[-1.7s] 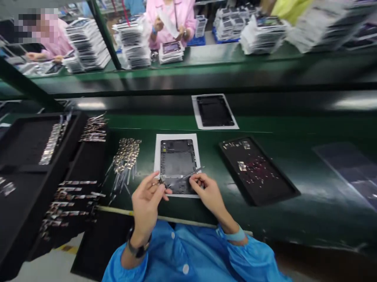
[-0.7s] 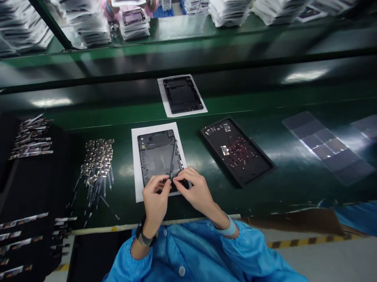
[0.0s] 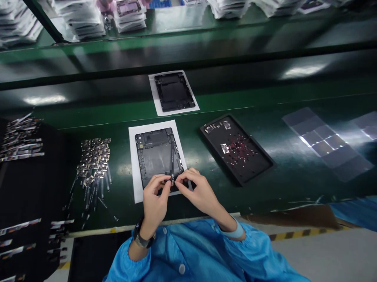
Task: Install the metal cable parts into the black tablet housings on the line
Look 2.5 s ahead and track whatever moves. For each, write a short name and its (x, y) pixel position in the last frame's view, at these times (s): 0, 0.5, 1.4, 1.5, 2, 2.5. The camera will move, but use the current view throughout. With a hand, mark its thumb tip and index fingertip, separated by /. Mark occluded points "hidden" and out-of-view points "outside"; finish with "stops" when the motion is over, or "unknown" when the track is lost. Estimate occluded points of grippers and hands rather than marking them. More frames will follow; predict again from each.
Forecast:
left hand: (170, 180)/(172, 178) (171, 181)/(167, 176) (174, 182)/(172, 170) stops

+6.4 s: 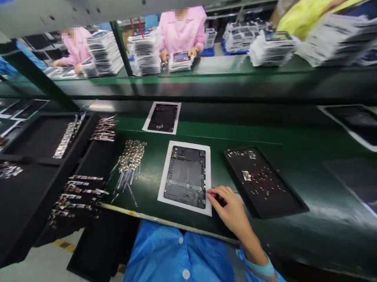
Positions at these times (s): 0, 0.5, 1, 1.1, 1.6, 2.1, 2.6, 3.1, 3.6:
metal part with flat cable: (78, 183) (139, 185) (194, 187) (195, 187) (197, 183) (197, 183) (196, 186) (198, 187) (198, 188)
right hand: (207, 193)/(204, 193) (192, 204)/(190, 206) (193, 196)/(195, 202) (193, 195)/(196, 201) (193, 195)/(194, 200) (194, 195)/(194, 199) (193, 196)/(194, 198) (197, 193)/(194, 197) (198, 192)/(196, 199)

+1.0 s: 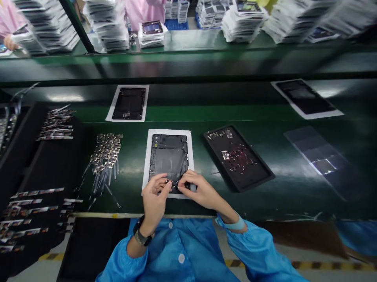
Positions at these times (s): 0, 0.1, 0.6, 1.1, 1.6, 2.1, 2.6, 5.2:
left hand: (170, 181)/(166, 175) (173, 180)/(170, 177) (174, 180)/(171, 177) (173, 181)/(173, 178) (173, 180)/(172, 177) (176, 183)/(176, 174) (175, 184)/(178, 174) (97, 173)/(97, 171)
right hand: (177, 186)/(180, 191) (178, 185)/(181, 190) (177, 184)/(179, 189) (179, 184)/(179, 188) (178, 185)/(179, 187) (181, 182)/(179, 186) (181, 181)/(181, 188) (228, 146)/(231, 149)

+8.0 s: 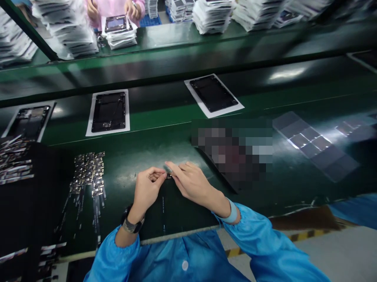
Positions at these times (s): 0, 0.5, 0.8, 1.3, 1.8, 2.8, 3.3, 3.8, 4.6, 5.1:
black tablet housing on white sheet: (213, 93) (213, 93) (213, 93) (213, 93) (213, 93) (213, 93) (213, 93) (213, 93) (213, 93) (161, 101)
metal part with flat cable: (167, 179) (167, 179) (167, 178) (170, 180) (169, 176) (169, 180) (167, 180) (169, 176) (166, 175) (125, 157)
left hand: (168, 174)/(166, 173) (169, 174)/(167, 174) (168, 172)/(166, 172) (168, 176)/(173, 179) (166, 174)/(169, 175) (167, 175)/(168, 177) (167, 174)/(165, 174) (170, 179)/(170, 171) (169, 178)/(170, 165) (118, 161)/(113, 158)
right hand: (175, 174)/(164, 163) (177, 173)/(166, 161) (176, 172)/(167, 155) (175, 175)/(166, 169) (174, 176)/(173, 179) (172, 182)/(173, 183) (170, 182)/(172, 184) (169, 173)/(172, 182) (168, 175)/(172, 185) (176, 100)/(178, 105)

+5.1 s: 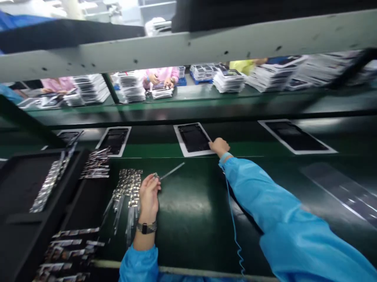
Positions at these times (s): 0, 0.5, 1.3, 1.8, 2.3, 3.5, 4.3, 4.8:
black tablet housing on white sheet: (194, 138) (190, 140) (195, 191) stops
metal part with flat cable: (163, 175) (161, 171) (194, 187) (199, 192) (208, 201) (211, 200) stops
left hand: (158, 178)/(153, 175) (157, 177)/(153, 176) (192, 194)/(188, 188) (199, 200)/(197, 194) (206, 205)/(204, 197) (206, 204)/(201, 198) (204, 206)/(203, 199) (205, 207)/(207, 199)
right hand: (204, 138)/(206, 142) (200, 141)/(203, 147) (211, 206)/(211, 210) (210, 206)/(206, 207) (208, 207)/(207, 213) stops

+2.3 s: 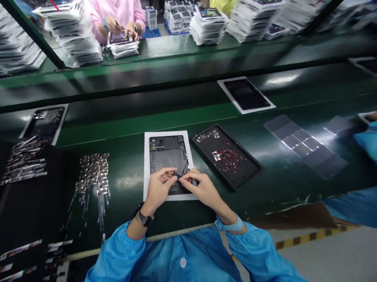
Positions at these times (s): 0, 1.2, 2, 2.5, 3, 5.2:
black tablet housing on white sheet: (246, 94) (246, 94) (246, 94) (246, 94) (246, 94) (196, 103)
left hand: (178, 177)/(177, 169) (179, 176)/(174, 171) (177, 178)/(177, 171) (178, 179)/(180, 171) (178, 181)/(180, 172) (93, 116)/(95, 116)
right hand: (181, 178)/(180, 184) (181, 179)/(181, 185) (182, 179)/(181, 184) (183, 180)/(182, 186) (182, 180)/(181, 186) (205, 111)/(209, 114)

